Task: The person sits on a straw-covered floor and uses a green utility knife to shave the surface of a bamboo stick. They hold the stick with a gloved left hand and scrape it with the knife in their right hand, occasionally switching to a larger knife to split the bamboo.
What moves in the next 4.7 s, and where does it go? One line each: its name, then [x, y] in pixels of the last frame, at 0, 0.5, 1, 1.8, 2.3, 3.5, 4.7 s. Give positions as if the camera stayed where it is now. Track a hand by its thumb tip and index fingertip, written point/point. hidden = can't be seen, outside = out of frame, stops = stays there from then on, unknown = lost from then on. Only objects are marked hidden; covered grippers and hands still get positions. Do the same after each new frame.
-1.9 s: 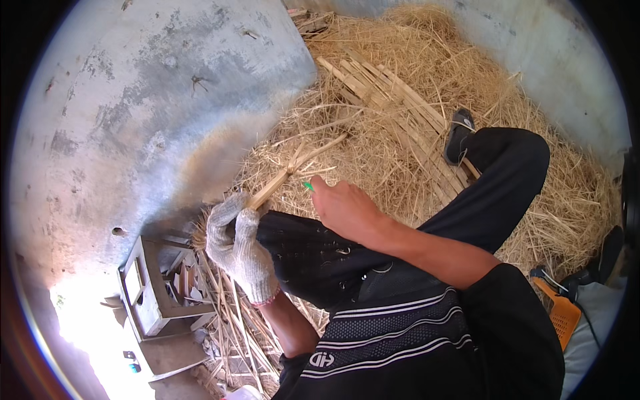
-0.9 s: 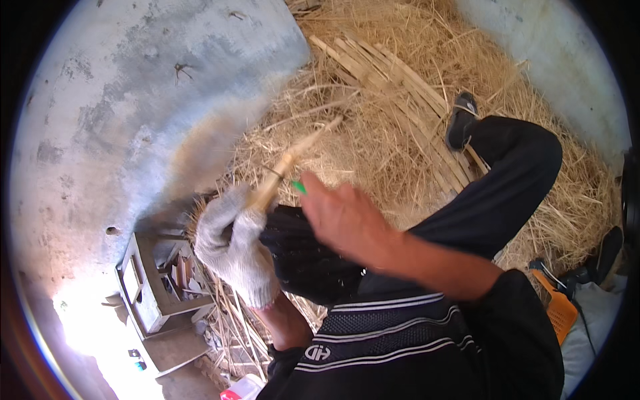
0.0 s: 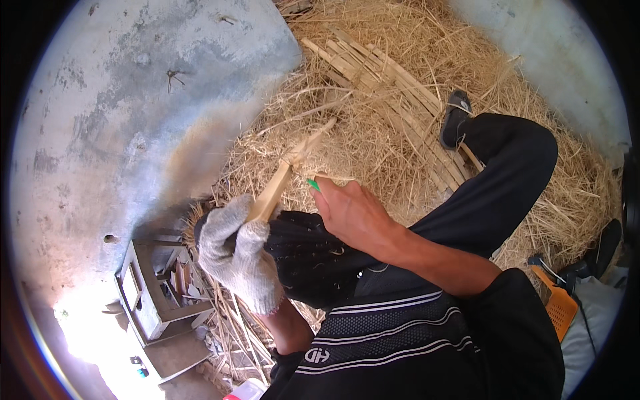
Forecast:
bamboo stick: [287, 163] [285, 154] [279, 155] [303, 146] [303, 155] [297, 150] [302, 146]
green utility knife: [313, 184] [293, 217] [275, 215] [299, 207] [318, 179] [293, 188] [301, 215]
left hand: [263, 222]/[237, 206] [260, 218]/[230, 201] [235, 215]/[216, 204] [267, 209]/[243, 195] [261, 204]/[241, 193] [261, 204]/[235, 193] [274, 216]/[238, 200]
right hand: [316, 190]/[324, 182] [289, 235]/[304, 231] [283, 227]/[295, 217] [300, 225]/[310, 209] [324, 181]/[327, 169] [312, 198]/[313, 181] [308, 225]/[319, 217]

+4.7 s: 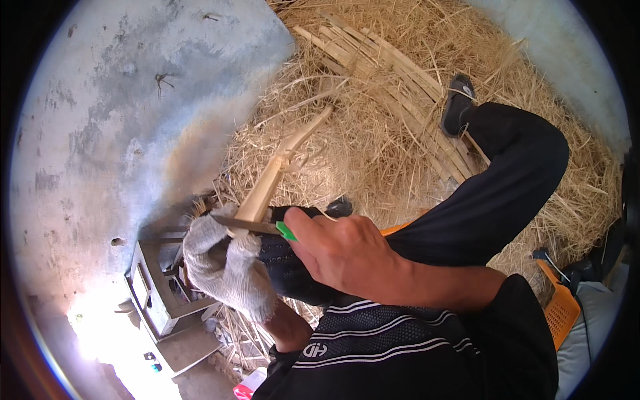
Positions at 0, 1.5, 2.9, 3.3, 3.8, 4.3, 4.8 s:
bamboo stick: [280, 159] [278, 163] [273, 175] [282, 177] [262, 180] [258, 183] [246, 197]
green utility knife: [283, 230] [304, 178] [276, 237] [304, 194] [258, 229] [259, 232] [265, 215]
left hand: [254, 234]/[219, 220] [250, 222]/[219, 207] [221, 229]/[216, 237] [240, 234]/[238, 242] [206, 234]/[209, 245] [209, 238]/[214, 245] [206, 243]/[209, 248]
right hand: [290, 239]/[302, 231] [313, 187]/[317, 181] [274, 256]/[282, 240] [304, 202]/[314, 193] [275, 227]/[282, 214] [262, 248]/[270, 230] [272, 225]/[282, 217]

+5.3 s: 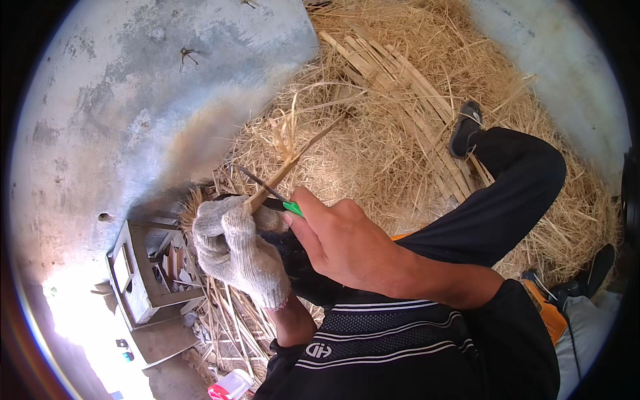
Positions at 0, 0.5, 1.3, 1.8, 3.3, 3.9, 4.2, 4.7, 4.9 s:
bamboo stick: [293, 161] [297, 167] [299, 162] [304, 164] [316, 162] [308, 161] [311, 157] [318, 154] [322, 160]
green utility knife: [291, 207] [295, 208] [301, 201] [306, 184] [310, 207] [312, 188] [301, 214] [321, 162] [329, 175]
left hand: [237, 210]/[237, 211] [247, 212]/[246, 216] [244, 208]/[244, 209] [236, 217]/[244, 210] [273, 210]/[262, 205] [279, 213]/[263, 204] [269, 207]/[260, 199] [267, 191]/[267, 186] [282, 197]/[276, 193]
right hand: [290, 225]/[300, 212] [301, 219]/[313, 212] [302, 214]/[313, 203] [315, 194]/[321, 186] [315, 218]/[324, 208] [321, 206]/[324, 199] [304, 227]/[317, 217] [324, 164]/[330, 164] [323, 182]/[324, 193]

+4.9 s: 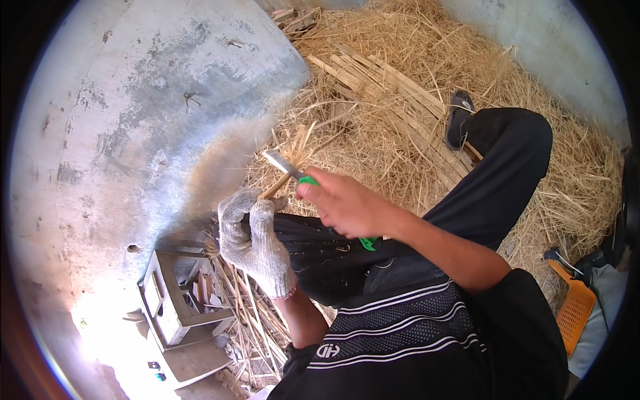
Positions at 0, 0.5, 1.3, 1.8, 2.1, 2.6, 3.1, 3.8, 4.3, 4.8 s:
bamboo stick: [293, 169] [305, 169] [313, 163] [305, 163] [308, 162] [306, 164] [301, 163] [308, 165] [301, 167] [306, 164]
green utility knife: [307, 181] [315, 192] [321, 188] [302, 207] [303, 201] [317, 183] [314, 180] [318, 179] [315, 182] [307, 200]
left hand: [266, 202]/[261, 199] [275, 204]/[269, 203] [292, 203]/[283, 203] [275, 199]/[270, 200] [279, 202]/[272, 203] [276, 204]/[271, 206] [265, 203]/[260, 206] [285, 205]/[275, 208] [275, 205]/[266, 206] [279, 210]/[271, 206]
right hand: [300, 187]/[307, 198] [317, 200]/[324, 191] [319, 196]/[327, 191] [307, 213]/[313, 205] [304, 210]/[313, 203] [321, 190]/[329, 183] [312, 190]/[320, 185] [322, 186]/[326, 180] [310, 191]/[319, 187] [310, 205]/[313, 194]

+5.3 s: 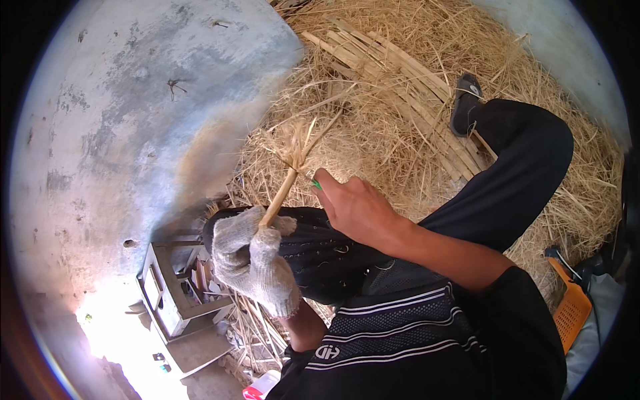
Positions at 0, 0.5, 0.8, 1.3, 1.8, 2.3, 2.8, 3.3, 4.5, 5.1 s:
bamboo stick: [294, 170] [293, 176] [290, 179] [294, 178] [283, 183] [287, 181] [289, 181] [289, 176] [284, 177] [287, 181]
green utility knife: [316, 184] [306, 210] [308, 197] [301, 217] [315, 185] [305, 208] [314, 197] [303, 216] [294, 220] [311, 184]
left hand: [272, 231]/[259, 227] [270, 239]/[258, 232] [267, 235]/[253, 229] [276, 232]/[263, 228] [252, 233]/[248, 225] [268, 234]/[253, 228] [277, 241]/[261, 232] [276, 235]/[259, 229] [266, 231]/[252, 224] [272, 226]/[256, 224]
right hand: [312, 203]/[319, 194] [303, 220]/[310, 209] [304, 210]/[313, 203] [298, 230]/[305, 213] [314, 195]/[324, 187] [300, 218]/[307, 204] [313, 207]/[320, 198] [299, 226]/[310, 217] [290, 233]/[301, 222] [318, 196]/[321, 186]

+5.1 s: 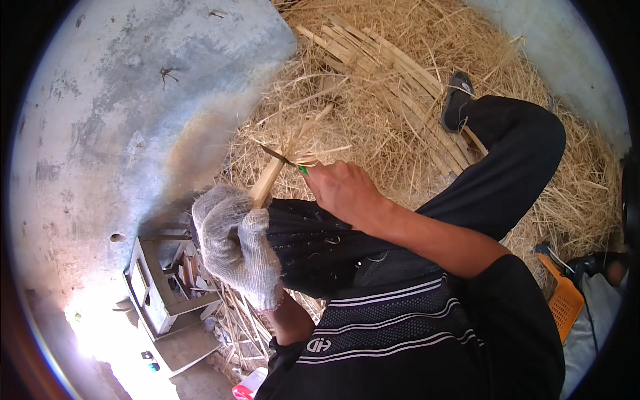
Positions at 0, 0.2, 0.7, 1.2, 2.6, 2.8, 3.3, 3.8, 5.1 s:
bamboo stick: [280, 160] [274, 156] [272, 164] [273, 156] [256, 158] [264, 159] [269, 152] [265, 153] [292, 151]
green utility knife: [302, 170] [297, 168] [298, 176] [268, 228] [269, 202] [289, 176] [296, 168] [286, 179] [300, 178]
left hand: [264, 206]/[246, 204] [249, 205]/[237, 207] [246, 211]/[226, 214] [233, 223]/[224, 215] [231, 203]/[216, 204] [239, 202]/[226, 208] [220, 207]/[221, 218] [214, 207]/[212, 213] [276, 215]/[232, 195]
right hand: [309, 182]/[312, 173] [294, 181]/[302, 175] [297, 183]/[307, 177] [266, 240]/[285, 228] [264, 212]/[275, 200] [284, 190]/[294, 182] [293, 176]/[301, 184] [284, 189]/[294, 182] [290, 185]/[292, 177]

